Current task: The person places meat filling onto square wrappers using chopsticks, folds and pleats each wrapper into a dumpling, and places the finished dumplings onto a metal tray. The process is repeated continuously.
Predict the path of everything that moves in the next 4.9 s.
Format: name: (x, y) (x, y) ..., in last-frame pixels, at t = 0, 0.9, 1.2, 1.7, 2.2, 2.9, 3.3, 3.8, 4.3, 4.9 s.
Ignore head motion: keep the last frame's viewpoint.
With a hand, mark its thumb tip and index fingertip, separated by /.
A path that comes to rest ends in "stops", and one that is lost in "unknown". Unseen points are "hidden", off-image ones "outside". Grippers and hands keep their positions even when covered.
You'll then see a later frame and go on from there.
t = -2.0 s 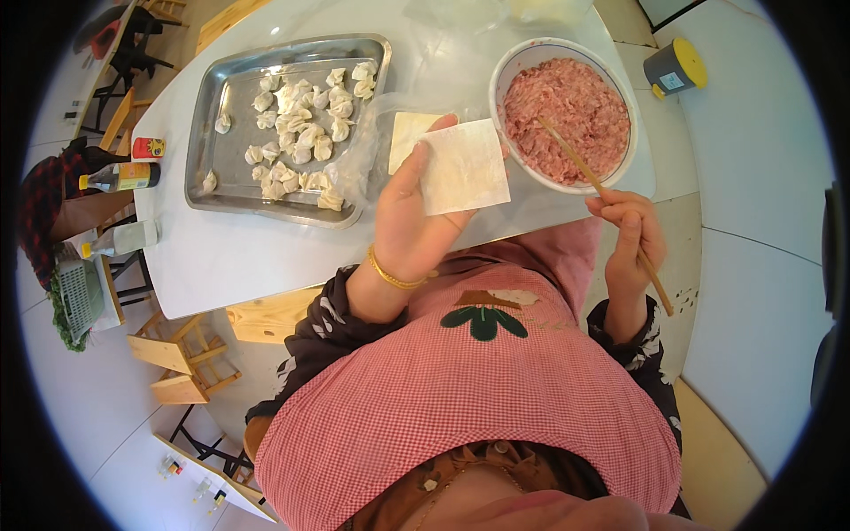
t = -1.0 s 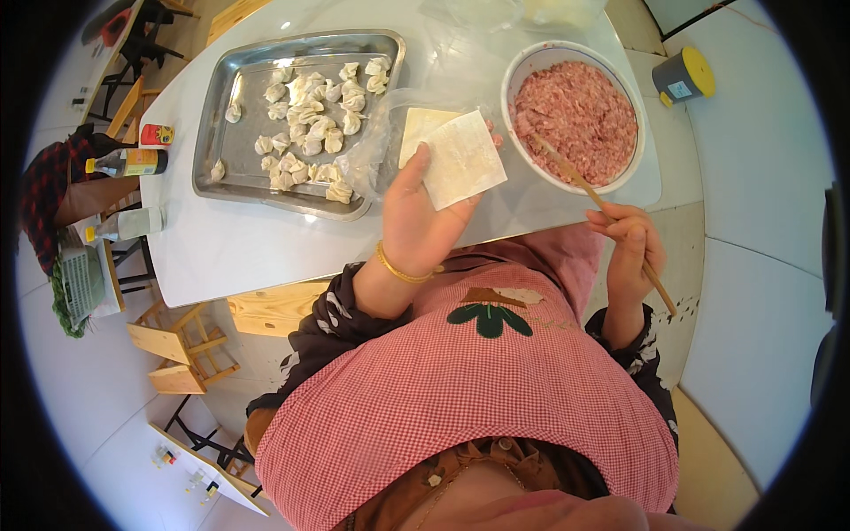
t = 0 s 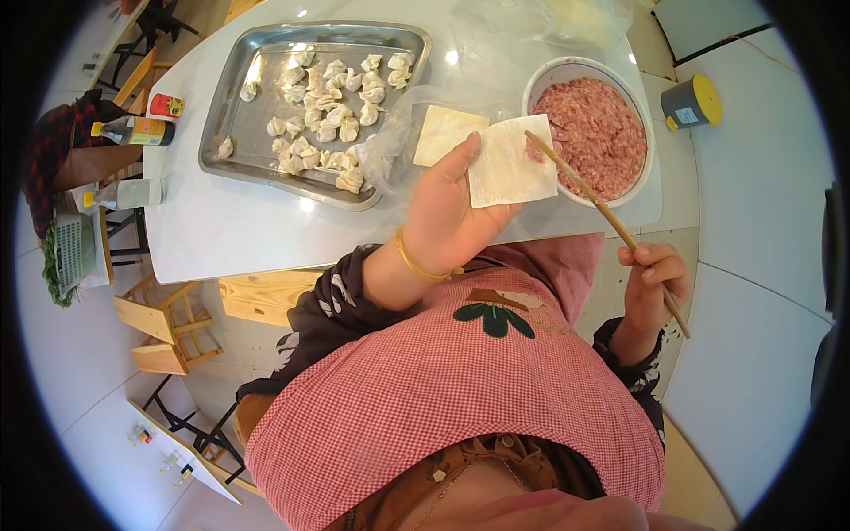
wooden chopstick: (612, 222) (614, 235) (610, 239) (596, 226) (571, 230) (556, 216) (636, 202) (628, 208) (621, 202) (600, 205)
square dumpling wrapper: (511, 162) (513, 173) (510, 158) (512, 131) (460, 138) (456, 149) (227, 150) (262, 142) stops
left hand: (472, 137)/(518, 128) (524, 179)/(548, 139) (504, 149)/(523, 129) (442, 115)/(525, 118) (440, 110)/(446, 115) (441, 136)/(469, 148) (261, 126)/(257, 124) (462, 165)/(461, 146) (453, 159)/(450, 151) (461, 160)/(456, 153)
right hand: (650, 273)/(644, 276) (657, 272)/(647, 272) (646, 271)/(636, 268) (613, 258)/(610, 251) (604, 278)/(601, 284) (587, 267)/(590, 276) (665, 256)/(658, 253) (651, 252)/(645, 248) (648, 245)/(640, 240) (628, 241)/(610, 237)

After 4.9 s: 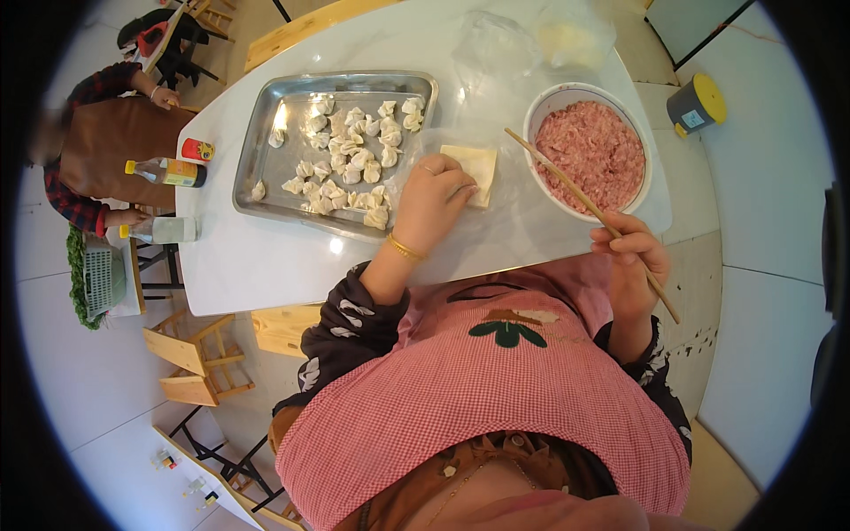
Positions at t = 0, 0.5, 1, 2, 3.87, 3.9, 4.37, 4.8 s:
wooden chopstick: (599, 216) (591, 208) (597, 217) (605, 223) (602, 238) (605, 240) (584, 248) (601, 243)
square dumpling wrapper: (471, 173) (469, 165) (543, 226) (513, 240) (506, 199) (507, 198) (498, 198) (505, 211)
left hand: (472, 191)/(467, 185) (459, 171)/(455, 167) (508, 208)/(535, 196) (500, 210)/(529, 210) (487, 187)/(508, 171) (486, 185)/(508, 170) (468, 181)/(499, 162) (473, 190)/(506, 177)
right hand: (629, 246)/(612, 245) (607, 239)/(589, 236) (565, 230)/(578, 197) (632, 233)/(599, 244) (649, 259)/(609, 277) (650, 261)/(610, 279) (615, 258)/(598, 257) (648, 253)/(632, 255)

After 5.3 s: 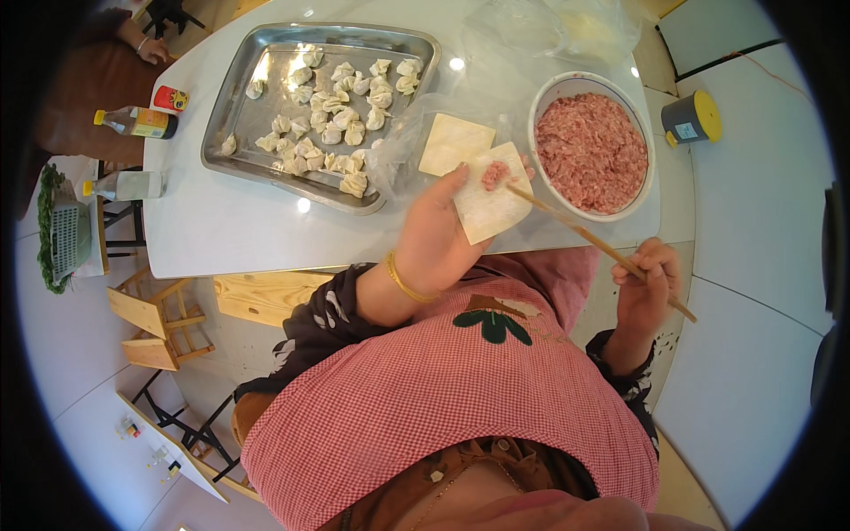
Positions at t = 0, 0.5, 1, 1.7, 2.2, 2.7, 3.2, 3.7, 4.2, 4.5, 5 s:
wooden chopstick: (604, 248) (600, 249) (595, 257) (591, 251) (580, 256) (566, 253) (598, 238) (620, 229) (613, 225) (608, 222) (634, 243)
square dumpling wrapper: (493, 192) (503, 222) (497, 194) (510, 167) (472, 172) (468, 169) (408, 130) (355, 100) (313, 79) stops
square dumpling wrapper: (456, 145) (456, 145) (456, 145) (456, 145) (456, 145) (456, 145) (456, 145) (456, 145) (466, 147) (467, 140) (486, 165)
left hand: (466, 166)/(506, 156) (488, 179)/(530, 161) (502, 189)/(525, 144) (465, 152)/(516, 149) (454, 146)/(461, 137) (454, 141)/(481, 142) (389, 144)/(415, 162) (393, 121)/(387, 108) (456, 173)/(458, 168) (456, 143)/(458, 139) (460, 146)/(488, 137)
right hand: (655, 263)/(638, 261) (642, 252)/(632, 252) (635, 272)/(620, 271) (613, 270)/(604, 261) (607, 290)/(604, 284) (587, 279)/(581, 276) (636, 282)/(631, 280) (652, 271)/(644, 263) (649, 266)/(638, 256) (648, 264)/(635, 253) (658, 258)/(649, 251)

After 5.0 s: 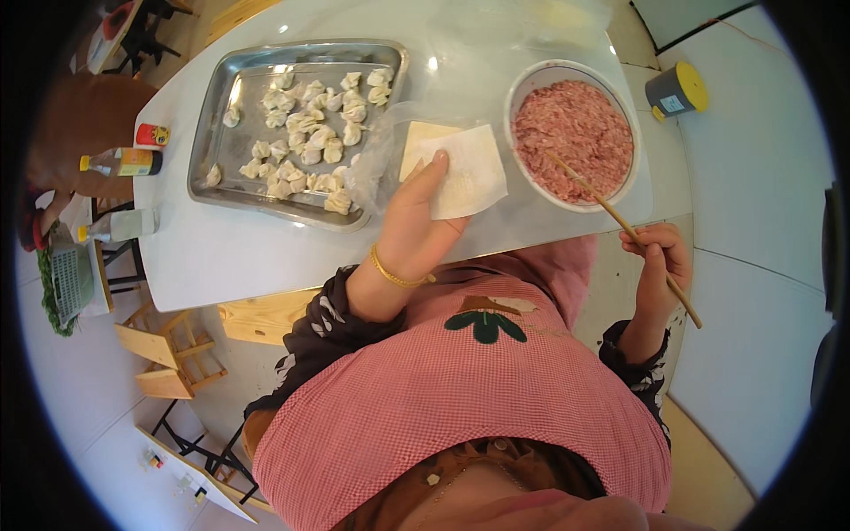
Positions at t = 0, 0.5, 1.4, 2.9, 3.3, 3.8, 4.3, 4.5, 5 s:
wooden chopstick: (627, 228) (616, 239) (601, 225) (624, 228) (621, 249) (598, 264) (602, 254) (591, 239) (591, 243)
square dumpling wrapper: (462, 171) (471, 191) (475, 185) (473, 182) (494, 207) (509, 211) (495, 204) (500, 206) (489, 216)
left hand: (436, 152)/(464, 139) (448, 169)/(467, 156) (442, 169)/(467, 153) (442, 165)/(470, 148) (484, 210)/(492, 190) (479, 191)/(513, 182) (457, 181)/(497, 171) (460, 181)/(504, 169) (494, 224)/(509, 185)
right hand: (653, 241)/(644, 236) (625, 238)/(615, 234) (609, 227)/(601, 224) (645, 248)/(643, 244) (633, 253)/(626, 252) (622, 295)/(615, 292) (646, 288)/(633, 281) (632, 262)/(616, 259) (636, 265)/(621, 266)

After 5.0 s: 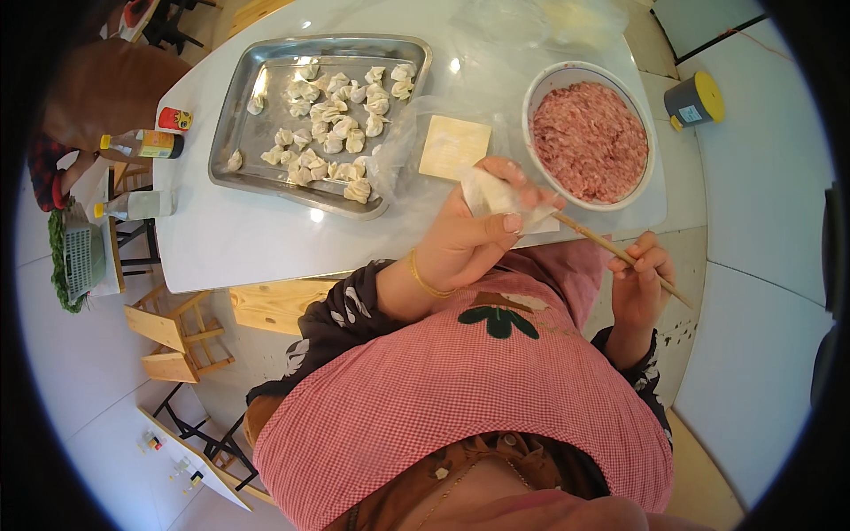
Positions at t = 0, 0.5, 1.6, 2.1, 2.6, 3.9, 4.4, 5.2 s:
wooden chopstick: (604, 243) (597, 240) (579, 248) (574, 249) (570, 239) (608, 225) (603, 219) (632, 220)
square dumpling wrapper: (505, 202) (503, 179) (478, 174) (470, 174) (462, 170) hidden hidden (288, 123)
left hand: (509, 215)/(525, 178) (496, 170)/(510, 154) (465, 159)/(463, 132) (458, 160)/(447, 129) (449, 157)/(434, 130) (311, 121)/(304, 109) (464, 175)/(459, 161) (436, 144)/(466, 127)
right hand: (648, 266)/(633, 267) (632, 264)/(619, 265) (604, 289)/(605, 303) (593, 279)/(594, 296) (607, 275)/(610, 296) (629, 263)/(626, 279) (631, 262)/(624, 271) (669, 246)/(635, 232)

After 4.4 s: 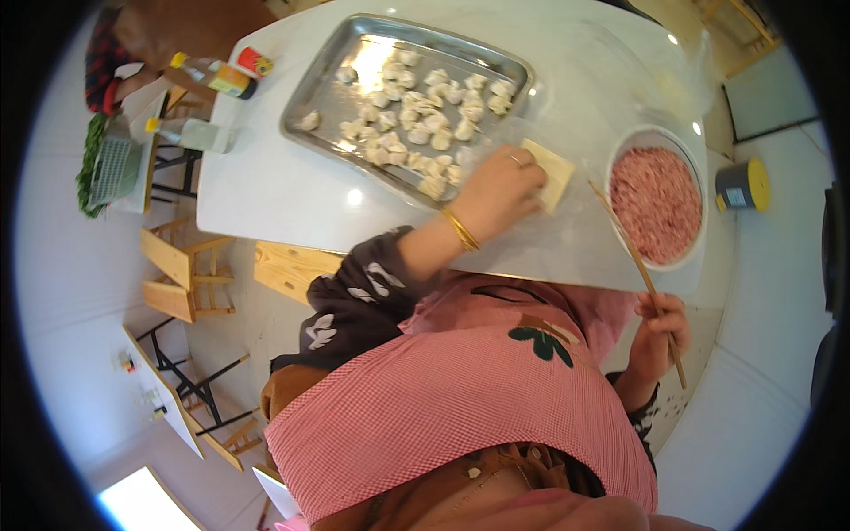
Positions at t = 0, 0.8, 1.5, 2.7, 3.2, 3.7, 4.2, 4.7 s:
wooden chopstick: (645, 276) (670, 284) (645, 290) (646, 278) (656, 283) (638, 288) (632, 289) (643, 293)
square dumpling wrapper: (546, 174) (562, 183) (574, 223) (568, 224) (565, 224) (569, 207) (581, 200) (566, 197)
left hand: (532, 201)/(532, 187) (524, 166)/(553, 159) (541, 196)/(573, 185) (530, 193)/(566, 185) (533, 198)/(563, 192) (539, 185)/(564, 176) (550, 177)/(579, 168) (532, 172)/(561, 159)
right hand: (660, 321)/(651, 328) (695, 316)/(669, 296) (659, 295)/(634, 291) (664, 288)/(640, 282) (675, 299)/(650, 290) (654, 302)/(630, 297) (652, 325)/(628, 311) (666, 326)/(655, 323)

